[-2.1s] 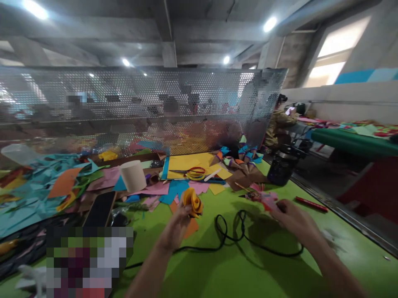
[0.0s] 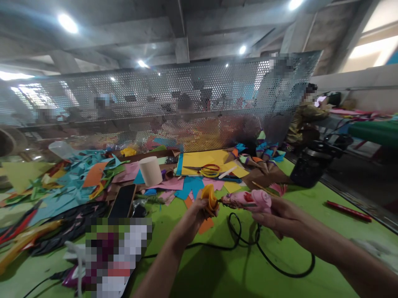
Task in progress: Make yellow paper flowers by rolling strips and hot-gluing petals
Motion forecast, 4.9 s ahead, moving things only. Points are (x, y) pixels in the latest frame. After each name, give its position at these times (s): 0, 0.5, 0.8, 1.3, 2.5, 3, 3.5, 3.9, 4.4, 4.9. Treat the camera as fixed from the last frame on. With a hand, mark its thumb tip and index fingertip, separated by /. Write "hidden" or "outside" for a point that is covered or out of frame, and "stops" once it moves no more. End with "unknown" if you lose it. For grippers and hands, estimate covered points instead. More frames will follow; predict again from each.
yellow paper flower: (208, 199) (208, 199) (208, 199) (209, 200) (209, 199) (207, 200) (211, 202) (215, 204) (217, 208) (220, 213)
pink hot glue gun: (255, 201) (255, 200) (255, 199) (250, 202) (267, 197) (305, 211) (305, 214) stops
right hand: (250, 214)/(244, 209) (250, 212)/(251, 214) (250, 212)/(248, 214) (246, 213)/(244, 216) (261, 207)/(273, 224) (304, 210)/(303, 221) (280, 214)/(282, 219) (226, 211)/(228, 222) (230, 214)/(229, 220) (239, 217)/(236, 220)

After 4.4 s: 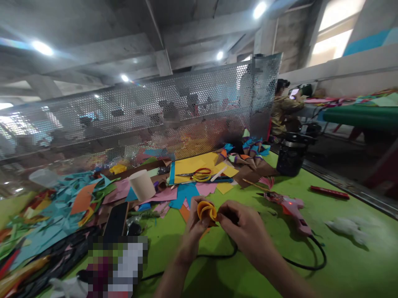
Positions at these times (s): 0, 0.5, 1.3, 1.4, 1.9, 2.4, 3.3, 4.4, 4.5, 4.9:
yellow paper flower: (207, 213) (210, 217) (214, 223) (213, 222) (210, 220) (206, 211) (208, 212) (205, 206) stops
left hand: (209, 215)/(208, 207) (214, 219)/(210, 210) (217, 226)/(215, 215) (216, 226)/(214, 214) (217, 224)/(212, 211) (202, 211)/(210, 208) (204, 209)/(212, 206) (205, 208)/(211, 199) stops
right hand: (220, 216)/(220, 222) (228, 218)/(226, 221) (227, 216)/(230, 221) (227, 215)/(230, 219) (226, 212)/(226, 217) (225, 205)/(222, 208) (223, 210)/(219, 217) (220, 214)/(216, 219) (221, 215)/(217, 220) (223, 215)/(218, 220)

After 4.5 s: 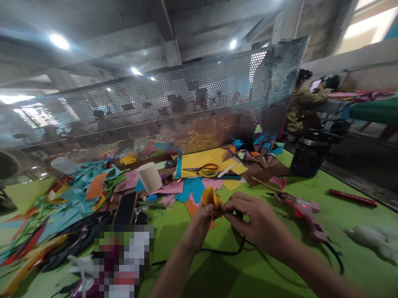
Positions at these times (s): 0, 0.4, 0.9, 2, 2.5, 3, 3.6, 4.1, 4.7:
yellow paper flower: (211, 202) (213, 202) (214, 203) (216, 202) (216, 204) (209, 201) (220, 207) (224, 211) (223, 215)
left hand: (212, 205)/(218, 196) (213, 206)/(220, 197) (215, 208)/(222, 198) (218, 209)/(222, 195) (217, 210)/(220, 197) (213, 207)/(212, 192) (230, 212)/(219, 192) unknown
right hand: (228, 212)/(224, 217) (230, 213)/(225, 217) (233, 212)/(228, 217) (227, 212)/(225, 216) (231, 208)/(227, 211) (230, 211)/(223, 208) (230, 209)/(222, 202) (236, 211)/(226, 206) (235, 209)/(228, 198)

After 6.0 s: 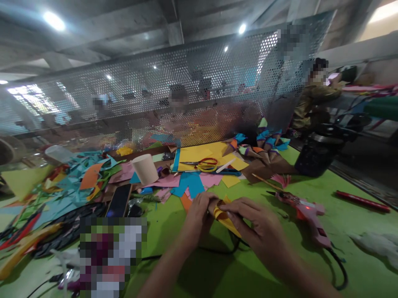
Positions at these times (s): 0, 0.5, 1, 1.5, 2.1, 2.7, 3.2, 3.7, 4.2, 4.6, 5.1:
yellow paper flower: (224, 217) (226, 218) (228, 221) (228, 220) (227, 222) (228, 222) (229, 222) (229, 223) (230, 226) (230, 226) (232, 229)
left hand: (215, 210)/(219, 201) (211, 211)/(217, 203) (214, 212)/(218, 205) (214, 212)/(219, 205) (215, 211)/(219, 206) (214, 210)/(220, 206) (216, 210)/(221, 208) (217, 211)/(222, 208) (218, 213)/(223, 210) (218, 212)/(223, 210) (219, 214)/(225, 213)
right hand: (230, 213)/(220, 212) (237, 205)/(236, 206) (231, 208)/(235, 214) (233, 210)/(232, 216) (233, 211)/(233, 215) (229, 213)/(229, 215) (230, 211)/(234, 220) (234, 212)/(232, 221) (237, 214)/(235, 225) (237, 216)/(235, 225) (230, 214)/(233, 222)

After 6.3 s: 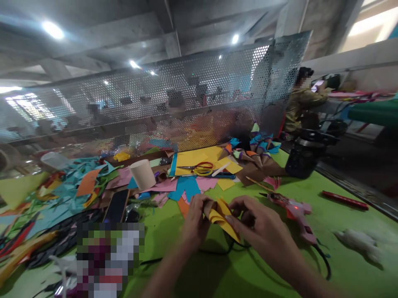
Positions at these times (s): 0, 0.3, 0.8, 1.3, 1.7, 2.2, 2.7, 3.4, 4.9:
yellow paper flower: (221, 218) (223, 217) (225, 219) (226, 220) (225, 219) (225, 222) (227, 222) (228, 225) (229, 231)
left hand: (210, 212)/(213, 203) (215, 220)/(214, 204) (215, 212)/(217, 207) (220, 217)/(218, 209) (221, 219)/(218, 208) (221, 219)/(218, 209) (222, 221)/(219, 209) (224, 223)/(221, 212) (217, 212)/(221, 213)
right hand: (231, 216)/(230, 213) (232, 213)/(227, 206) (230, 212)/(228, 215) (228, 212)/(227, 217) (229, 213)/(227, 219) (228, 215)/(226, 220) (233, 214)/(229, 220) (230, 217)/(227, 222) (223, 219)/(223, 222)

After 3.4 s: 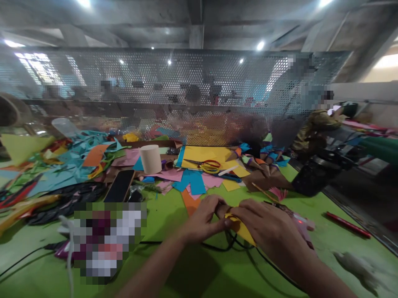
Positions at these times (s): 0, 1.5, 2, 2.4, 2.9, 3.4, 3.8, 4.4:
left hand: (234, 220)/(228, 210) (226, 209)/(227, 211) (222, 215)/(224, 210) (223, 214)/(223, 209) (222, 213)/(222, 208) (223, 209)/(221, 206) (223, 208)/(221, 207) (219, 205)/(221, 207)
right hand: (239, 216)/(234, 220) (234, 216)/(233, 219) (236, 211)/(234, 211) (236, 214)/(236, 207) (240, 212)/(237, 210) (240, 218)/(236, 219) (238, 217)/(235, 222) (237, 219)/(233, 222)

